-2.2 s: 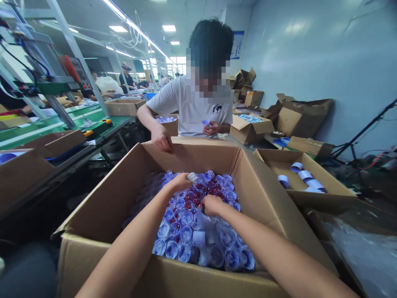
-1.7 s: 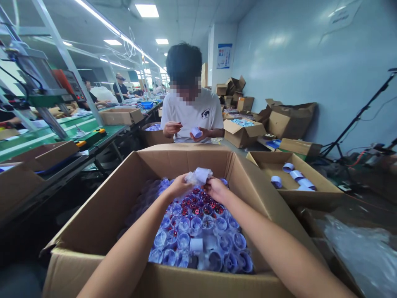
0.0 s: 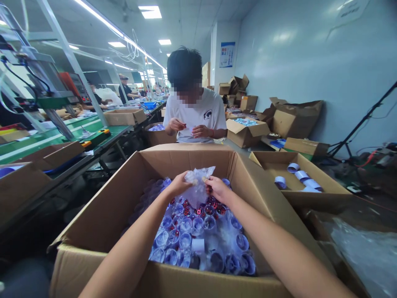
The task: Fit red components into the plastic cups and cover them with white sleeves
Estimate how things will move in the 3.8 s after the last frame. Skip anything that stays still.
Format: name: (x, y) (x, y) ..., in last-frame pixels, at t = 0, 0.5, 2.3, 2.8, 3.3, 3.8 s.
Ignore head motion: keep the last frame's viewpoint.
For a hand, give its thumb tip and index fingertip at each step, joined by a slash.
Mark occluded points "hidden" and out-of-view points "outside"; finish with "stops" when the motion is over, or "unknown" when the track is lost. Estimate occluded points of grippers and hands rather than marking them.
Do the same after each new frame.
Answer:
bunch of clear plastic bags: (197, 184) (192, 182) (187, 179) (186, 183) (187, 177) (189, 193)
lavender plastic cup: hidden hidden (212, 240) (205, 181) (205, 200) (205, 200)
lavender plastic cup: hidden hidden hidden hidden (213, 176) (204, 176)
left hand: (191, 184)/(194, 178) (185, 172)/(186, 173) (183, 169)/(182, 171) (186, 174)/(184, 176) (185, 165)/(187, 169) (197, 185)/(195, 177)
right hand: (200, 179)/(206, 182) (196, 180)/(201, 185) (206, 232)/(204, 230) (207, 181)/(209, 182) (213, 163)/(215, 170) (209, 165)/(209, 172)

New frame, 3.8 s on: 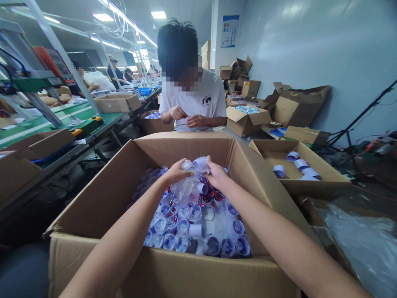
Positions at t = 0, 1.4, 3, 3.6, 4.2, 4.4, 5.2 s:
bunch of clear plastic bags: (185, 182) (176, 165) (184, 171) (184, 174) (177, 189) (177, 193) (186, 191)
lavender plastic cup: (201, 165) (200, 188) (200, 188) (200, 188) (200, 188) (200, 188) hidden
lavender plastic cup: (212, 246) (212, 246) hidden (207, 234) (206, 181) (204, 177) (205, 176)
left hand: (193, 174)/(191, 166) (172, 157)/(169, 156) (180, 166)/(179, 166) (180, 169)/(180, 168) (181, 178)/(186, 176) (183, 178)/(185, 177) (196, 177)/(195, 177)
right hand: (206, 154)/(206, 161) (196, 238)/(187, 224) (199, 259)/(184, 237) (199, 226)/(197, 228) (200, 162)/(206, 163) (205, 153)/(214, 160) (210, 150)/(216, 157)

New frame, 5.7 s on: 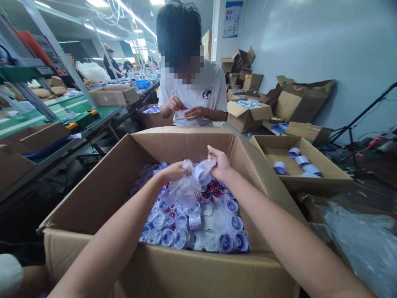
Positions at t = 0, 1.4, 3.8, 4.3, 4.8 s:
bunch of clear plastic bags: (184, 187) (184, 187) (180, 188) (189, 174) (186, 173)
lavender plastic cup: (226, 242) (226, 242) (203, 172) (203, 154) hidden
left hand: (192, 172)/(189, 173) (193, 171)/(189, 173) (183, 176)/(191, 168) (190, 157)/(189, 160) (187, 157)/(188, 157)
right hand: (207, 147)/(212, 153) (192, 181)/(193, 176) (208, 177)/(202, 173) (203, 165)/(202, 164) (217, 216)/(219, 211)

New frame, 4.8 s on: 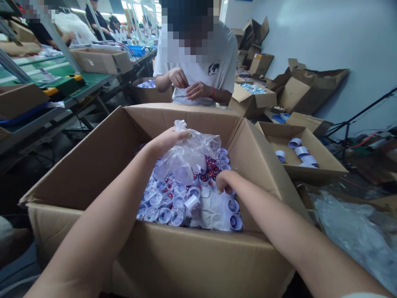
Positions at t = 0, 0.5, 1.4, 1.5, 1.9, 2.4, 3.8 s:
bunch of clear plastic bags: (187, 154) (183, 160) (188, 162) (190, 159) (190, 156) (189, 164) (181, 163)
lavender plastic cup: (233, 205) (213, 194) hidden hidden hidden hidden hidden
left hand: (190, 136)/(190, 137) (187, 150)/(187, 149) (194, 152)/(191, 154) (194, 148)/(193, 148) (194, 140)/(194, 140) (198, 156)/(199, 155) (189, 152)/(189, 151)
right hand: (215, 199)/(216, 194) (202, 172)/(202, 172) (197, 141)/(200, 139) (205, 133)/(207, 136) (199, 143)/(193, 151) (200, 141)/(198, 147) (211, 180)/(211, 179)

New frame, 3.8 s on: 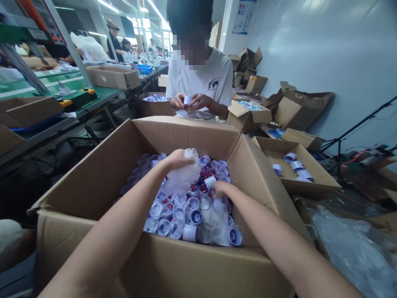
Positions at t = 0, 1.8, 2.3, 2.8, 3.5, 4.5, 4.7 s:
lavender plastic cup: (235, 237) hidden (209, 162) (212, 155) (209, 154) (198, 187) hidden
left hand: (192, 164)/(192, 162) (191, 161)/(190, 158) (186, 162)/(186, 162) (195, 173)/(199, 158) (198, 163)/(201, 149) (192, 157)/(192, 154) (189, 159)/(189, 156)
right hand: (211, 192)/(211, 191) (196, 205)/(197, 203) (206, 169)/(207, 166) (209, 155)/(212, 156) (209, 157)/(209, 154) (200, 191)/(200, 191) (190, 214)/(186, 209)

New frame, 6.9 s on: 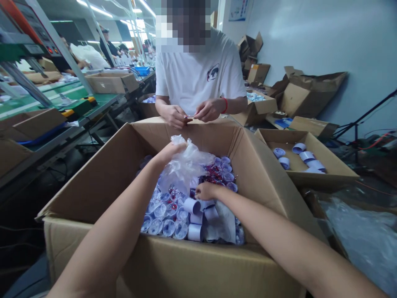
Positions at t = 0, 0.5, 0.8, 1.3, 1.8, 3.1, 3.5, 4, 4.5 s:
bunch of clear plastic bags: hidden (185, 167) (185, 167) (185, 167) (178, 161) hidden (186, 167) (179, 165) (181, 170)
lavender plastic cup: hidden hidden hidden (197, 202) (197, 161) hidden hidden hidden hidden
lavender plastic cup: hidden hidden hidden hidden hidden (182, 230) (184, 232) (187, 187) (201, 147)
right hand: (197, 196)/(195, 195) (205, 206)/(189, 200) (193, 210)/(187, 209) (195, 221)/(193, 221) (201, 160)/(197, 163) (192, 243)/(181, 240) (199, 243)/(191, 243) (190, 194)/(188, 194) (204, 150)/(204, 148)

